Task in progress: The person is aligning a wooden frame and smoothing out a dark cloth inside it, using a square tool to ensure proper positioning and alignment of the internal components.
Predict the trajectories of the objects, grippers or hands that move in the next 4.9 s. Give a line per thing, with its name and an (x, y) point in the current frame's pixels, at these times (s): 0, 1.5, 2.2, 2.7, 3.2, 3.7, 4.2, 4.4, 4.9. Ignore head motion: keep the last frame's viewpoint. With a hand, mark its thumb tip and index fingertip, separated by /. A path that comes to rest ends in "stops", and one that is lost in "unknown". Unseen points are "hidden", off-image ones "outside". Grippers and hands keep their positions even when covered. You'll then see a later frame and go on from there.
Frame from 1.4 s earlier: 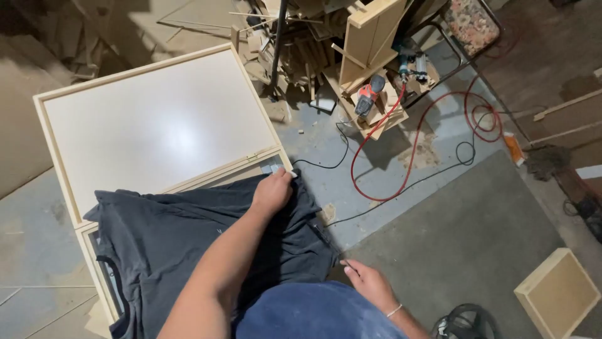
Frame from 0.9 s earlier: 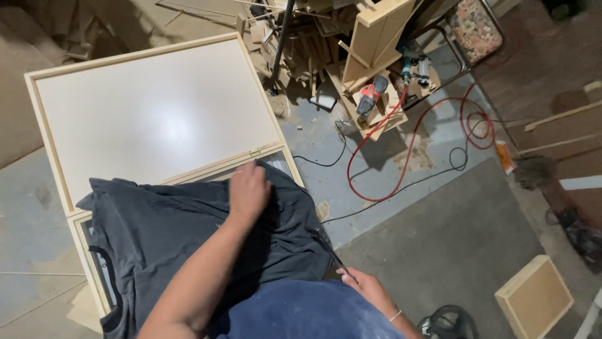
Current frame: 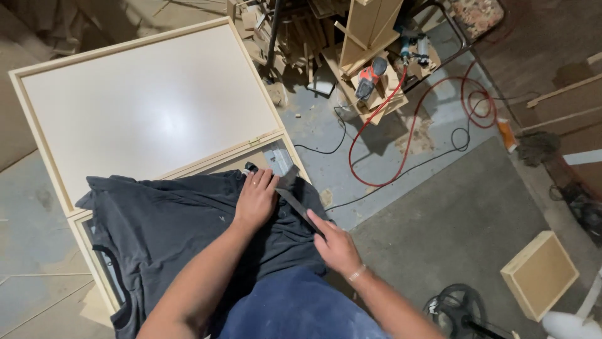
metal try square: (293, 200) (273, 185) (315, 191) (344, 189) (354, 188) (355, 193) (353, 197) (350, 195) (284, 199)
left hand: (277, 191)/(277, 178) (274, 208)/(269, 188) (289, 169)/(286, 158) (288, 157)/(287, 156) (290, 157)/(287, 157) (288, 160)/(289, 160) (290, 161)/(291, 159) (286, 156)/(288, 153) (292, 155)/(293, 151)
right hand: (317, 237)/(309, 213) (284, 218)/(282, 197) (318, 232)/(321, 211) (344, 226)/(349, 208) (355, 223)/(359, 206) (357, 230)/(361, 213) (355, 232)/(360, 214) (352, 233)/(356, 214) (307, 235)/(304, 217)

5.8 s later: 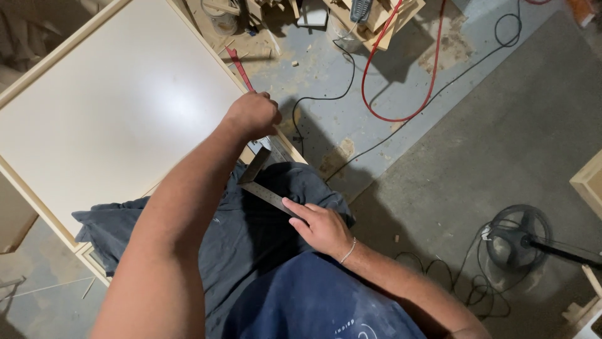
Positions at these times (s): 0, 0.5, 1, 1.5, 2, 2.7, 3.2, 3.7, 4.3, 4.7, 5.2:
metal try square: (258, 189) (255, 181) (254, 178) (252, 174) (254, 176) (252, 180) (257, 174) (257, 174) (250, 180) (253, 170) (254, 171)
left hand: (269, 134)/(271, 127) (273, 131)/(265, 121) (273, 125)/(265, 122) (267, 115)/(263, 120) (269, 113)/(263, 120) (271, 116)/(265, 123) (270, 117)/(264, 123) (270, 117)/(265, 123) (255, 107)/(258, 103) (217, 178)/(190, 154) (213, 183)/(186, 159)
right hand: (294, 219)/(283, 200) (291, 213)/(280, 193) (292, 210)/(279, 189) (287, 209)/(278, 193) (284, 208)/(287, 200) (284, 208)/(287, 202) (285, 206)/(282, 193) (286, 207)/(284, 196) (288, 209)/(278, 196) (287, 205)/(275, 187) (284, 205)/(274, 186)

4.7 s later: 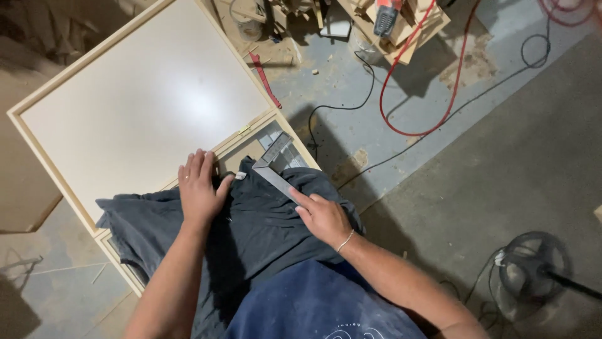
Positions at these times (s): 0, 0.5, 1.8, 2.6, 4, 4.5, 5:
dark gray T-shirt cloth: (229, 240) (229, 240) (229, 240) (229, 240) (225, 253) (220, 250) (227, 239)
metal try square: (269, 173) (270, 174) (267, 176) (298, 175) (269, 211) (273, 191) (266, 185)
left hand: (234, 178)/(210, 153) (230, 183)/(206, 157) (231, 184)/(206, 157) (212, 181)/(194, 162) (209, 224)/(206, 223) (189, 252)/(186, 248) (149, 243)/(146, 245)
right hand: (299, 210)/(289, 191) (296, 210)/(288, 190) (296, 211)/(288, 192) (316, 217)/(319, 187) (299, 244)/(295, 224) (298, 224)/(297, 203) (291, 216)/(289, 196)

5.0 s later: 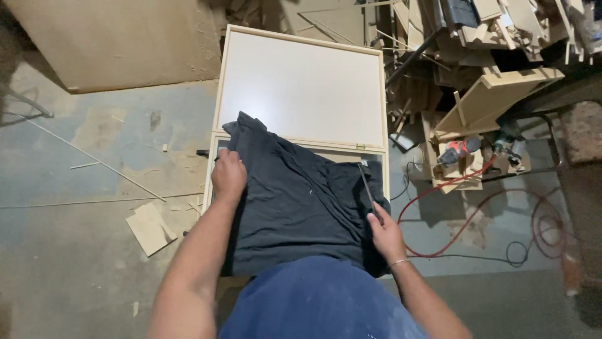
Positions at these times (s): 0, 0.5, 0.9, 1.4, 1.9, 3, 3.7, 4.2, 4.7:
dark gray T-shirt cloth: (296, 202) (291, 208) (292, 210) (294, 213) (300, 215) stops
metal try square: (366, 185) (378, 192) (362, 187) (368, 198) (376, 191) (355, 181) (333, 183) (327, 178) (324, 181)
left hand: (240, 163)/(236, 163) (209, 195)/(211, 199) (276, 160)/(276, 152) (257, 153)/(257, 156) (306, 147)/(304, 149) (313, 155)/(310, 147) (308, 149)/(312, 148) stops
right hand: (370, 215)/(373, 203) (378, 224)/(383, 213) (366, 217)/(371, 204) (376, 229)/(379, 215) (391, 223)/(390, 209) (377, 211)/(374, 193) (370, 191)/(359, 177) (364, 183)/(351, 170) (359, 184)/(346, 173)

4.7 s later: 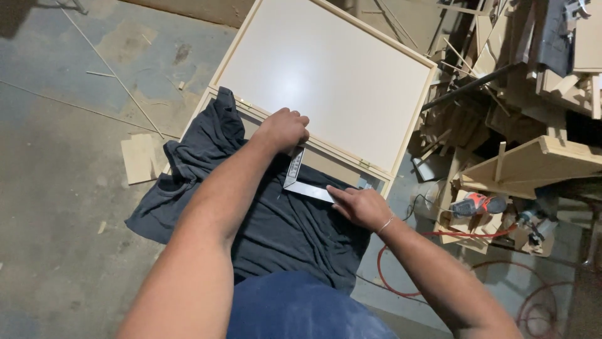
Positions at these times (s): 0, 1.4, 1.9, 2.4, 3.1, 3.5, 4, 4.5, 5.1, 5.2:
metal try square: (299, 186) (300, 182) (295, 186) (294, 176) (286, 189) (294, 175) (298, 175) (297, 174) (293, 181) (295, 181)
left hand: (301, 139)/(301, 144) (305, 139)/(305, 142) (285, 142)/(287, 125) (284, 140)/(284, 122) stops
right hand: (336, 206)/(327, 188) (334, 204)/(326, 184) (333, 207)/(324, 188) (327, 204)/(322, 184) (321, 210)/(314, 190) (324, 204)/(320, 183) (326, 202)/(323, 182) stops

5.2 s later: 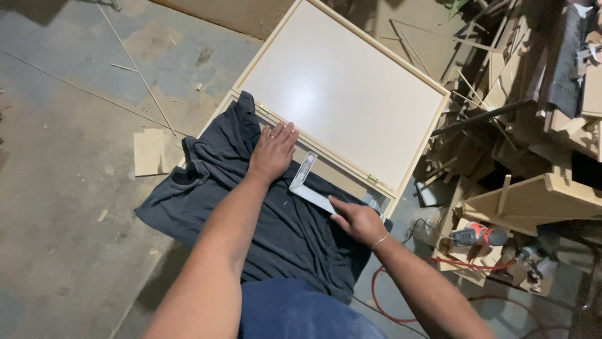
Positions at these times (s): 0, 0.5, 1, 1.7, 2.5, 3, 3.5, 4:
dark gray T-shirt cloth: (266, 215) (266, 215) (266, 215) (266, 215) (266, 215) (262, 217) (263, 229) (265, 228)
metal try square: (303, 191) (307, 186) (304, 189) (304, 185) (305, 185) (335, 215) (333, 230) (339, 234)
left hand: (295, 148)/(298, 133) (296, 148)/(298, 133) (295, 148)/(298, 133) (294, 149)/(297, 132) (296, 149)/(298, 133) (280, 180)/(282, 178) (276, 206)/(283, 205) (278, 207)/(275, 205)
right hand: (334, 217)/(329, 197) (335, 215)/(331, 195) (333, 216)/(328, 196) (334, 213)/(330, 193) (333, 214)/(329, 193) (345, 255)/(349, 234) (344, 270)/(347, 249) (347, 276)/(351, 255)

